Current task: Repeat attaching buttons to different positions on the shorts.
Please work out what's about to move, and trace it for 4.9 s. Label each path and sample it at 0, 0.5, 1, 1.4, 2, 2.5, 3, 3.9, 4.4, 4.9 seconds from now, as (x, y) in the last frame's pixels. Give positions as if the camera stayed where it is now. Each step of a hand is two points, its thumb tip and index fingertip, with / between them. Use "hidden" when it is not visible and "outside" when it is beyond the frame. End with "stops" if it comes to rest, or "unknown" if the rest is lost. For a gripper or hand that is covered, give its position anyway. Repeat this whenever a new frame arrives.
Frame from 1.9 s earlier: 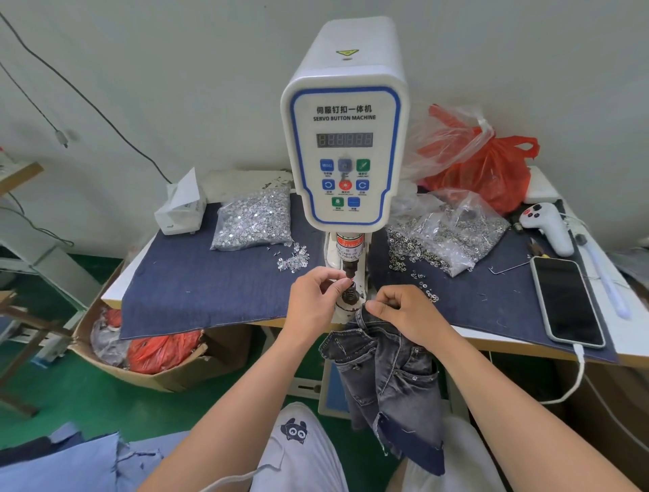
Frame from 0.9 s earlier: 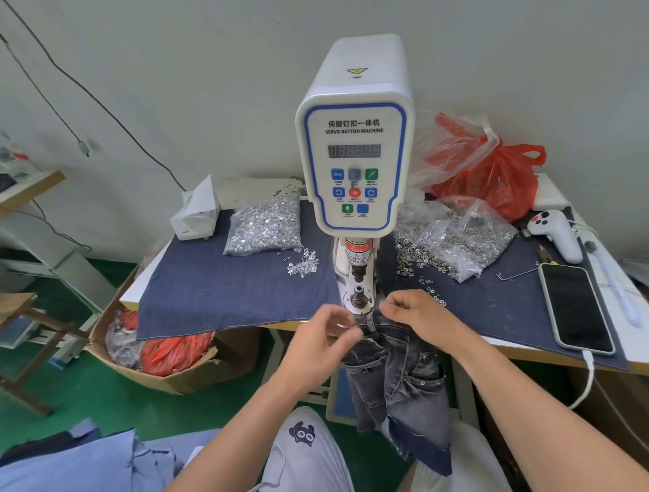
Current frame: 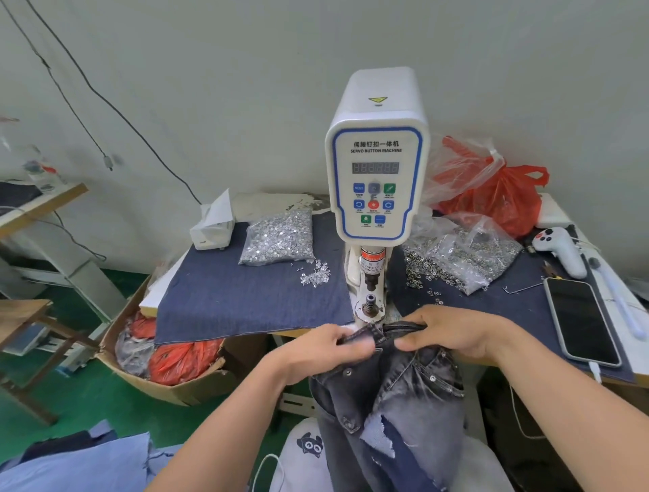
gray denim shorts: (393, 406) (381, 372) (373, 363) (369, 366) (366, 369) (366, 370) (367, 368) (366, 365) (367, 367) (374, 367)
left hand: (373, 328)/(368, 349) (359, 281)/(365, 302) (360, 279)/(354, 300) (357, 285)/(350, 303) (354, 289)/(353, 298) (347, 296)/(350, 297) (348, 297)/(352, 297) (350, 298)/(353, 295) (352, 297)/(354, 294) (361, 302)/(367, 300)
right hand: (396, 348)/(396, 351) (389, 297)/(386, 315) (385, 293)/(380, 304) (387, 295)/(381, 307) (387, 296)/(380, 307) (389, 300)/(382, 306) (390, 302)/(382, 306) (390, 304)/(383, 306) (390, 304)/(382, 307) (382, 298)/(378, 310)

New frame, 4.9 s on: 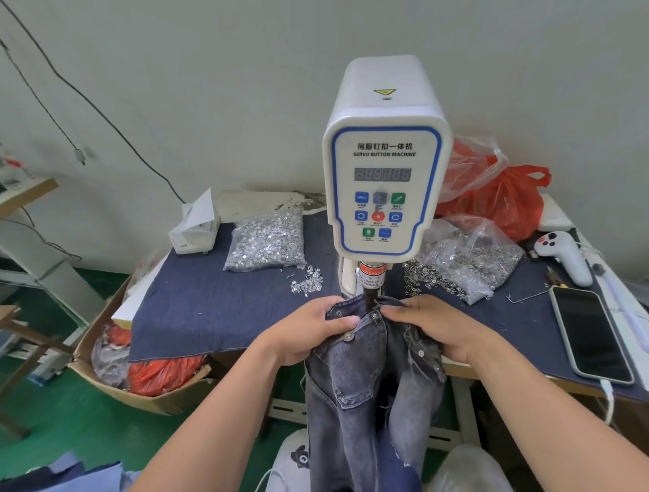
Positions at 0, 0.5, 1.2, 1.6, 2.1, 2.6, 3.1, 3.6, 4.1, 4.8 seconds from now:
gray denim shorts: (373, 391) (386, 413) (369, 401) (361, 393) (359, 395) (357, 397) (359, 395) (401, 395) (399, 398) (399, 401)
metal button cap: hidden hidden hidden hidden (394, 296) (371, 308) stops
left hand: (359, 317)/(365, 314) (377, 354)/(380, 356) (364, 322)/(348, 342) (363, 319)/(339, 341) (361, 320)/(342, 346) (360, 322)/(345, 348) (362, 322)/(361, 346) (355, 330)/(330, 354) (297, 289)/(294, 290) (298, 286)/(298, 287)
right hand: (381, 313)/(376, 325) (394, 364)/(377, 353) (417, 285)/(419, 286) (421, 287)/(421, 290) (395, 296)/(394, 300) (374, 304)/(369, 311) (386, 303)/(379, 310) (390, 324)/(393, 343) (389, 332)/(401, 348) (389, 328)/(399, 344)

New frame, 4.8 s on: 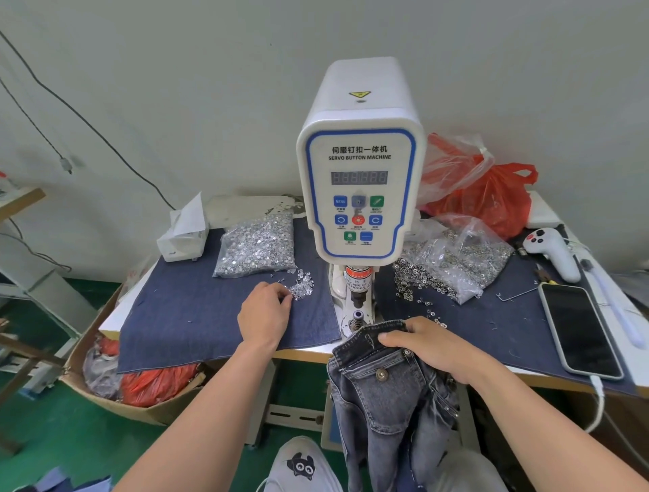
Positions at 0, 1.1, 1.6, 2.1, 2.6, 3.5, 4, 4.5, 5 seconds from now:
gray denim shorts: (390, 404) (390, 403) (391, 405) (392, 404) (392, 404) (392, 407) (392, 410) (386, 412) (374, 391)
silver rivet stud: hidden hidden hidden (294, 290) (354, 306) (358, 310) hidden hidden hidden
left hand: (288, 290)/(288, 292) (271, 291)/(276, 290) (288, 298)/(287, 297) (295, 293)/(292, 287) (355, 312)/(355, 308) (356, 312)/(357, 309) (350, 331)/(340, 334) (349, 335)/(362, 346) (340, 296)/(344, 318)
right hand: (378, 331)/(390, 346) (379, 334)/(387, 350) (379, 334)/(383, 349) (378, 334)/(381, 350) (379, 335)/(379, 347) (379, 335)/(376, 346) (379, 336)/(378, 349) (396, 319)/(383, 333) (390, 297)/(378, 307)

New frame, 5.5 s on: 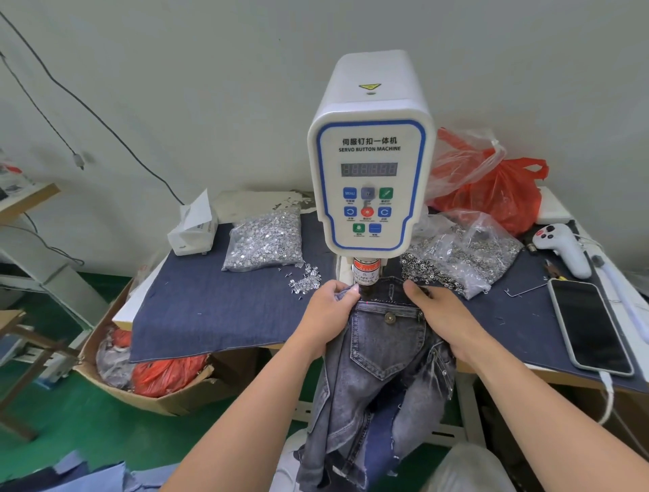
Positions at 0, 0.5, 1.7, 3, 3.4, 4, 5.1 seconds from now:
gray denim shorts: (380, 375) (385, 373) (383, 376) (383, 371) (383, 372) (383, 372) (375, 395)
left hand: (356, 284)/(354, 293) (351, 294)/(349, 308) (349, 296)/(346, 304) (349, 300)/(343, 307) (351, 300)/(343, 306) (350, 300)/(343, 306) (361, 344)/(364, 335)
right hand: (401, 276)/(397, 301) (398, 284)/(402, 306) (393, 303)/(400, 315) (398, 302)/(416, 322) (395, 304)/(399, 314) (395, 303)/(395, 310) (384, 304)/(373, 327)

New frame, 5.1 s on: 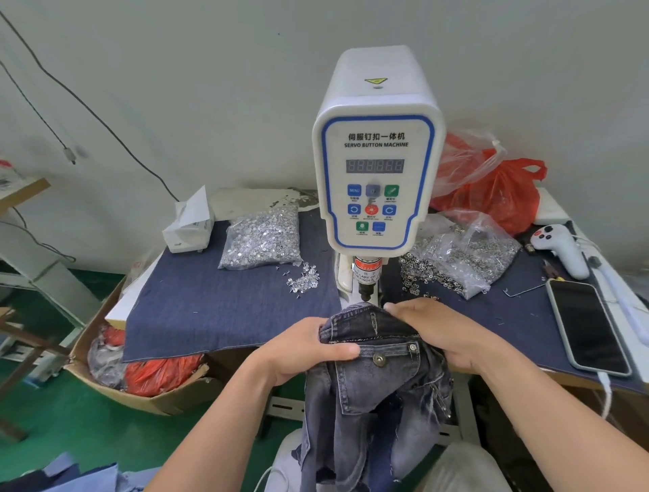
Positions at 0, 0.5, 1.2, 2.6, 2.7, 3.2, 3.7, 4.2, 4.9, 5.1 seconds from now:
gray denim shorts: (375, 396) (355, 404) (359, 411) (351, 403) (350, 407) (342, 413) stops
left hand: (361, 344)/(364, 335) (335, 340)/(352, 328) (338, 337)/(353, 334) (340, 306)/(333, 337) (344, 314)/(327, 336) (345, 325)/(327, 346) stops
right hand: (384, 303)/(373, 327) (368, 378)/(372, 359) (366, 391)/(384, 369) (423, 294)/(429, 297) (430, 292)/(428, 294) (391, 293)/(387, 301) (371, 309)/(368, 308) (418, 288)/(420, 284) (436, 296)/(424, 290) (425, 296)/(417, 292)

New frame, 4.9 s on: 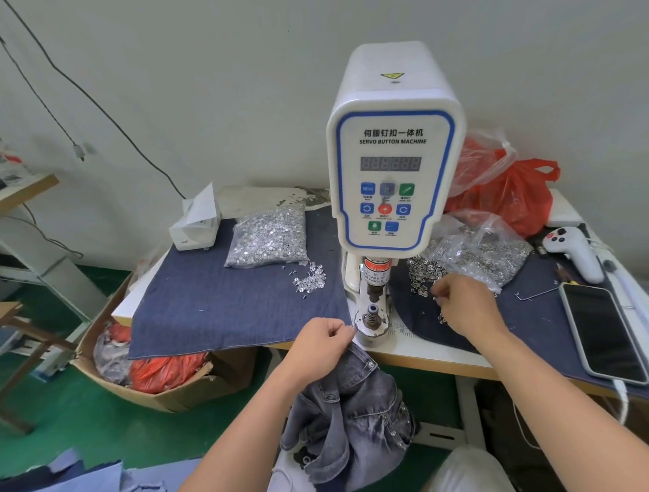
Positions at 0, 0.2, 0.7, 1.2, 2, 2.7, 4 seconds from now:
gray denim shorts: (350, 416) (350, 415) (349, 414) (349, 415) (365, 414) (402, 420) (403, 424)
metal button cap: hidden hidden (412, 297) (374, 306) stops
left hand: (351, 327)/(333, 343) (351, 328)/(332, 343) (351, 328)/(333, 344) (351, 328)/(334, 344) (367, 320)/(378, 345) (304, 292)/(298, 292) (373, 306)/(371, 301)
right hand: (445, 298)/(433, 291) (434, 298)/(426, 294) (412, 294)/(417, 303) (372, 307)/(371, 311) (380, 349)/(376, 342) (383, 349)/(386, 357) (385, 347)/(388, 354)

